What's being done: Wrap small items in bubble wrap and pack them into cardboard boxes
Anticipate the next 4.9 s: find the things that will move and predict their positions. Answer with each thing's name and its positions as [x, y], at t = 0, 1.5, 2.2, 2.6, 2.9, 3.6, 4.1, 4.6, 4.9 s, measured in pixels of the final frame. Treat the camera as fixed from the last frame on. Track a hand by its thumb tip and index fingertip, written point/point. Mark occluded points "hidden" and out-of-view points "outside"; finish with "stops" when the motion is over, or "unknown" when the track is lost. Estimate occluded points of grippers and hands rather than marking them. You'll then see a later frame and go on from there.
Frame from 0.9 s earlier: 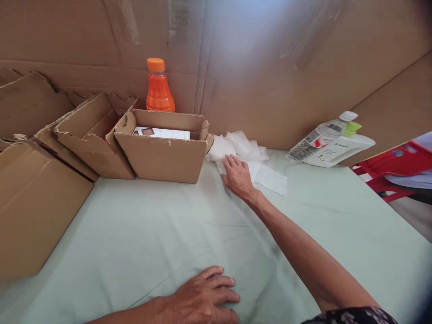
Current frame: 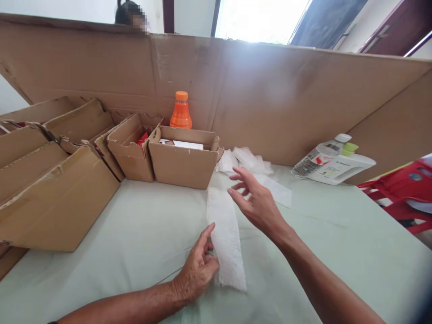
long bubble wrap strip: [226, 238] [232, 247] [233, 261] [227, 282] [224, 286] [221, 284] [218, 278] [222, 264] [220, 246]
short bubble wrap strip: hidden [252, 180] [231, 213] [225, 233] [225, 240] [222, 234] [218, 231] [222, 234] [220, 229]
left hand: [219, 262]/[212, 226] [214, 247]/[218, 245] [218, 252]/[220, 251] [217, 278]/[217, 279] [210, 287]/[209, 281] [202, 266]/[207, 277] [199, 267]/[209, 266] [207, 247]/[217, 236] [206, 251]/[209, 228]
right hand: [231, 188]/[229, 168] [263, 179]/[255, 176] [243, 231]/[234, 232] [227, 263]/[219, 267] [226, 253]/[223, 248] [228, 199]/[225, 198] [240, 231]/[233, 221] [240, 272]/[236, 277] [242, 257]/[238, 240]

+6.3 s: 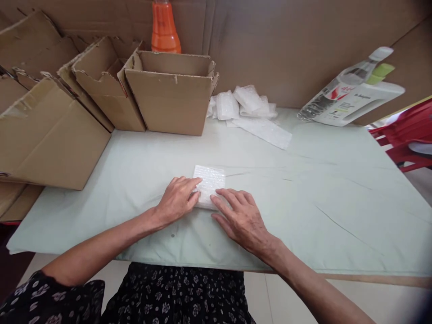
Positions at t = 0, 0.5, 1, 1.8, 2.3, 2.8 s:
long bubble wrap strip: [209, 187] [198, 192] [223, 180] [271, 156] [243, 170] [232, 180]
short bubble wrap strip: [209, 184] [198, 190] [223, 178] [273, 155] [243, 170] [232, 180]
cardboard box with white carton: [171, 95] [171, 95] [171, 95] [200, 166] [202, 166] [194, 165]
left hand: [196, 191]/[204, 182] [199, 198]/[197, 185] [187, 141]/[183, 120] [173, 185]/[188, 190] [175, 181]/[189, 186] [172, 182]/[188, 187]
right hand: [216, 209]/[209, 198] [212, 200]/[206, 192] [225, 182]/[222, 186] [300, 161]/[296, 148] [261, 155]/[258, 166] [256, 176]/[245, 183]

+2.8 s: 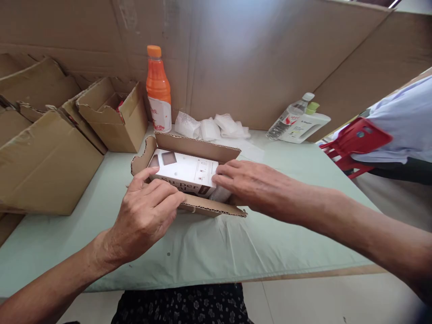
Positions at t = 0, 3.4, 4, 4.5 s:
cardboard box with white carton: [189, 180] [349, 145] stops
left hand: [170, 196]/[185, 199] [248, 224]/[261, 213] [144, 115]/[130, 87] [95, 201]/[50, 178]

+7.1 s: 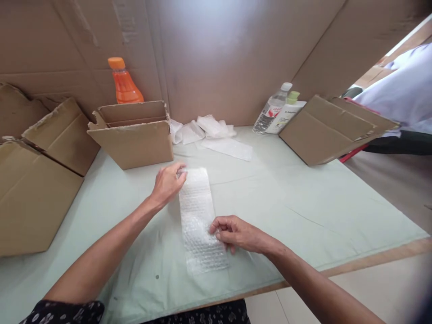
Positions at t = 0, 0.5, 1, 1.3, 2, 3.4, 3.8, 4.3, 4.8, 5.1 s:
bubble wrap strip with curled end: hidden [215, 128] [214, 127] [212, 122] [226, 173] [232, 192] stops
long bubble wrap strip: hidden hidden hidden hidden [217, 131] [214, 130] [220, 122] [205, 199] [198, 229] [198, 230]
left hand: [184, 175]/[186, 170] [199, 200]/[204, 194] [198, 201]/[203, 195] [199, 200]/[204, 195] [197, 200]/[202, 195] [196, 198]/[202, 195] [197, 197]/[202, 194] [196, 189]/[190, 181] [175, 195]/[172, 175] [193, 231]/[207, 222]
right hand: [216, 240]/[209, 237] [224, 137]/[216, 129] [217, 125]/[220, 125] [217, 121]/[217, 119] [244, 198]/[238, 187] [219, 135]/[214, 126] [228, 116]/[222, 111] [218, 224]/[209, 230] [214, 261]/[206, 283] [208, 268]/[199, 294]

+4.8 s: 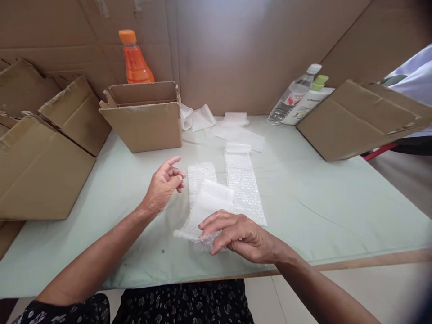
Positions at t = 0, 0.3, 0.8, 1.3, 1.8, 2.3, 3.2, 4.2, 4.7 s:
short bubble wrap strip: [201, 176] [201, 176] [201, 176] [206, 207] [178, 194] [161, 201] [161, 200] [155, 193] [162, 185]
long bubble wrap strip: [206, 212] [205, 214] [165, 204] [166, 222] [156, 250] [156, 250] [156, 250] [154, 243] [167, 203]
left hand: [184, 179]/[181, 160] [199, 215]/[213, 207] [149, 158]/[155, 155] [162, 210]/[168, 203] [174, 221]/[174, 194] [151, 217]/[147, 195] [149, 212]/[156, 201] [140, 232]/[156, 224] [149, 210]/[150, 189]
right hand: [220, 241]/[211, 259] [213, 247]/[203, 269] [186, 266]/[171, 286] [214, 186]/[215, 179] [198, 176]/[193, 170] [172, 179]/[172, 171] [169, 161]/[169, 157] [171, 279]/[161, 278] [181, 194]/[179, 188]

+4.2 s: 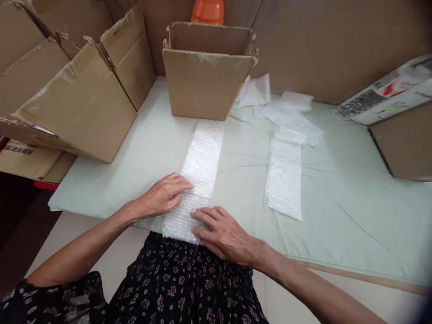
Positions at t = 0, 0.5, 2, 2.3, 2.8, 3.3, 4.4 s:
short bubble wrap strip: [204, 162] [208, 156] [206, 155] [206, 169] [205, 170] [204, 168] outside
long bubble wrap strip: [188, 207] [204, 175] [205, 166] [205, 179] [204, 174] [204, 171] outside
left hand: [181, 194]/[196, 191] [189, 177]/[191, 157] [197, 171]/[203, 169] [193, 189]/[205, 176] [194, 171]/[193, 152] [193, 171]/[192, 152] [188, 75]/[198, 74]
right hand: [203, 241]/[193, 237] [224, 170]/[221, 164] [214, 180]/[214, 165] [213, 190]/[205, 181] [206, 173]/[210, 163] [206, 191]/[205, 168] outside

